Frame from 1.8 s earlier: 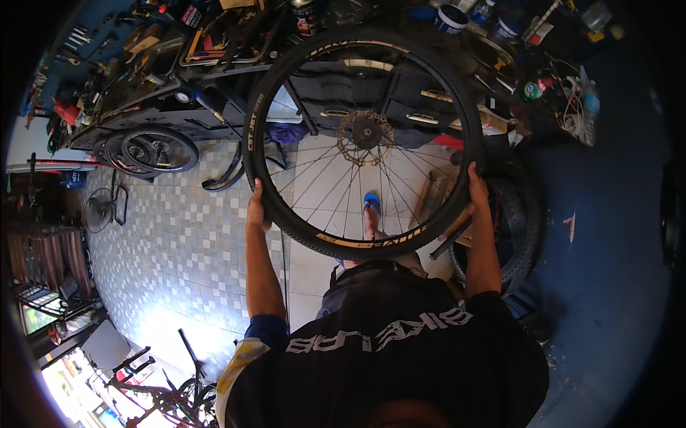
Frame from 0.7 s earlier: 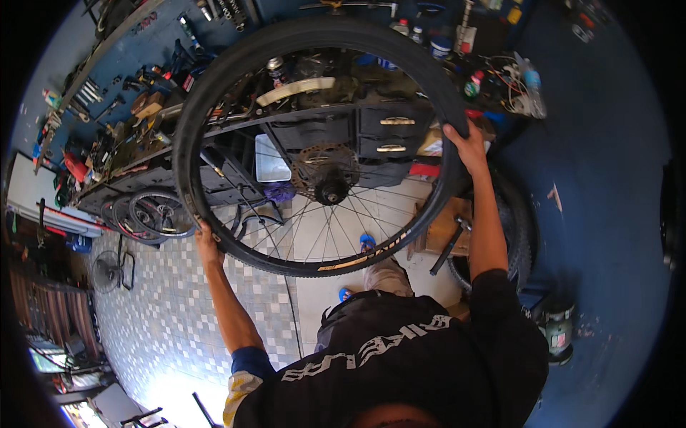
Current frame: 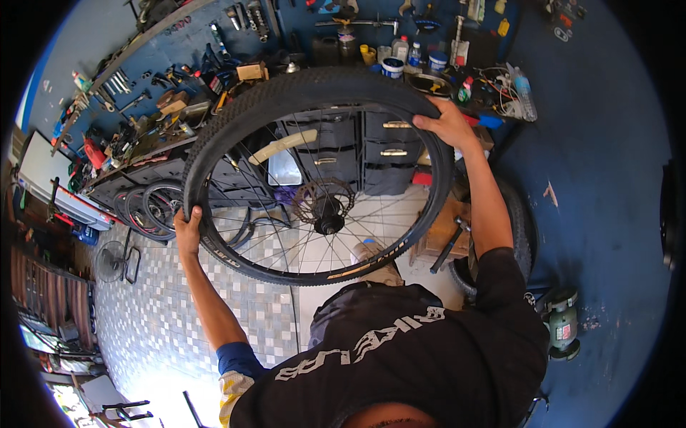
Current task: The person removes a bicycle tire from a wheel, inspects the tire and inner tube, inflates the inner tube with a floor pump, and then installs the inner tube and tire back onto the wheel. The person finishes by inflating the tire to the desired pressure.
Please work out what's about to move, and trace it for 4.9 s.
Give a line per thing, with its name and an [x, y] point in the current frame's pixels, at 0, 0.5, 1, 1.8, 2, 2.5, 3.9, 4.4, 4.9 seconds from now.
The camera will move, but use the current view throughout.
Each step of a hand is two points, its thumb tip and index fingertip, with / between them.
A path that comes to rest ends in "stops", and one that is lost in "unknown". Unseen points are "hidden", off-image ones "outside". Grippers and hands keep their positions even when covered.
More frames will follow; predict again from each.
bicycle wheel with black tire and disc rotor: [323, 197] [320, 202] [324, 203] [325, 199] [326, 201] [333, 195] [346, 188] [347, 155] [216, 253]
left hand: [198, 204]/[198, 212] [198, 184]/[197, 188] [216, 170]/[199, 162] [300, 108]/[270, 85] [325, 102]/[281, 93] [338, 83]/[299, 92] [206, 248]/[221, 233] [207, 212]/[202, 202] [164, 322]/[158, 316]
right hand: [411, 119]/[413, 107] [390, 121]/[400, 89] [400, 122]/[390, 106] [358, 110]/[366, 101] [362, 112]/[370, 103] [343, 91]/[365, 91] [421, 98]/[434, 75] [442, 101]/[451, 104] [326, 262]/[326, 255]

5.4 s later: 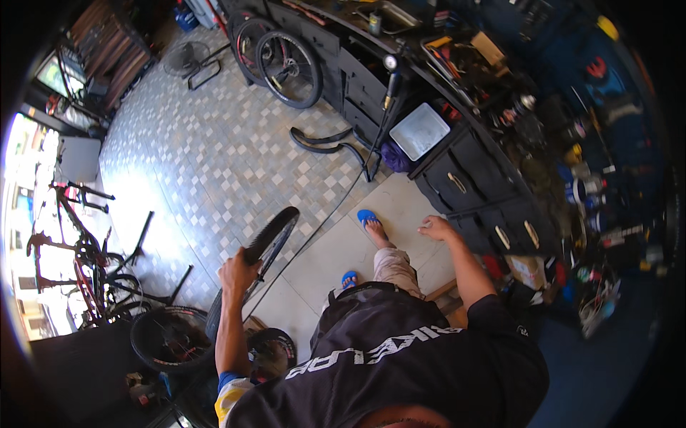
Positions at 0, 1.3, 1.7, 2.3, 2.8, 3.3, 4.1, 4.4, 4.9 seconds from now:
bicycle wheel with black tire and disc rotor: [255, 267] [322, 296] [323, 309] [321, 311] [322, 310] stops
tire inflator with pressure gauge and hose: [392, 71] [329, 122] [315, 256] [336, 303] stops
left hand: [261, 262]/[246, 255] [332, 310]/[321, 324] [334, 330]/[330, 338] [334, 332]/[328, 342] [336, 330]/[333, 338] [335, 326]/[333, 334] stops
right hand: [416, 230]/[423, 220] [322, 113]/[319, 94] [336, 250]/[334, 249] [355, 301]/[355, 299] [358, 307]/[359, 307] [359, 305]/[364, 299] stops

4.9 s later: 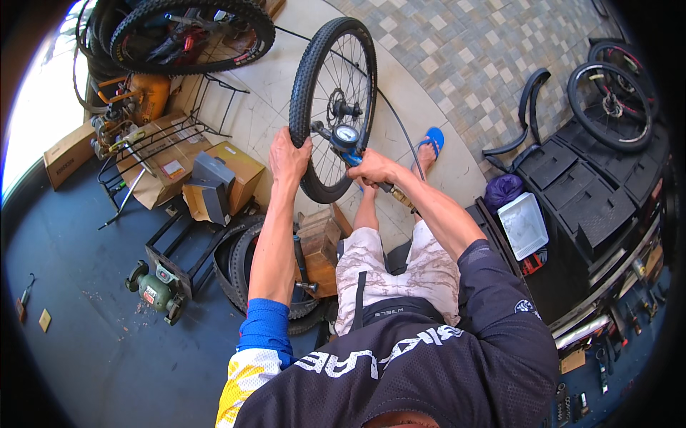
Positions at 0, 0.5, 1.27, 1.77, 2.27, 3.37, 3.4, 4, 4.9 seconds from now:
bicycle wheel with black tire and disc rotor: [336, 108] [339, 109] [390, 142] [366, 147] [304, 122] [296, 126] [297, 123] [299, 141] [306, 126]
tire inflator with pressure gauge and hose: [346, 139] [352, 140] [486, 203] [477, 213] [479, 214] [461, 191] [460, 193] [473, 200] [466, 199]
left hand: [308, 139]/[293, 134] [314, 139]/[296, 132] [418, 203]/[412, 188] [370, 194]/[366, 168] [295, 102]/[275, 98] [294, 86]/[263, 73] [294, 85]/[261, 71] [283, 131]/[240, 108] [301, 166]/[274, 155]
right hand: [350, 174]/[359, 177] [354, 175]/[356, 174] [482, 226]/[485, 227] [472, 236]/[477, 233] [471, 241]/[476, 239] [464, 216]/[471, 209] [463, 215]/[471, 207] [471, 222]/[478, 218] [464, 222]/[472, 218]

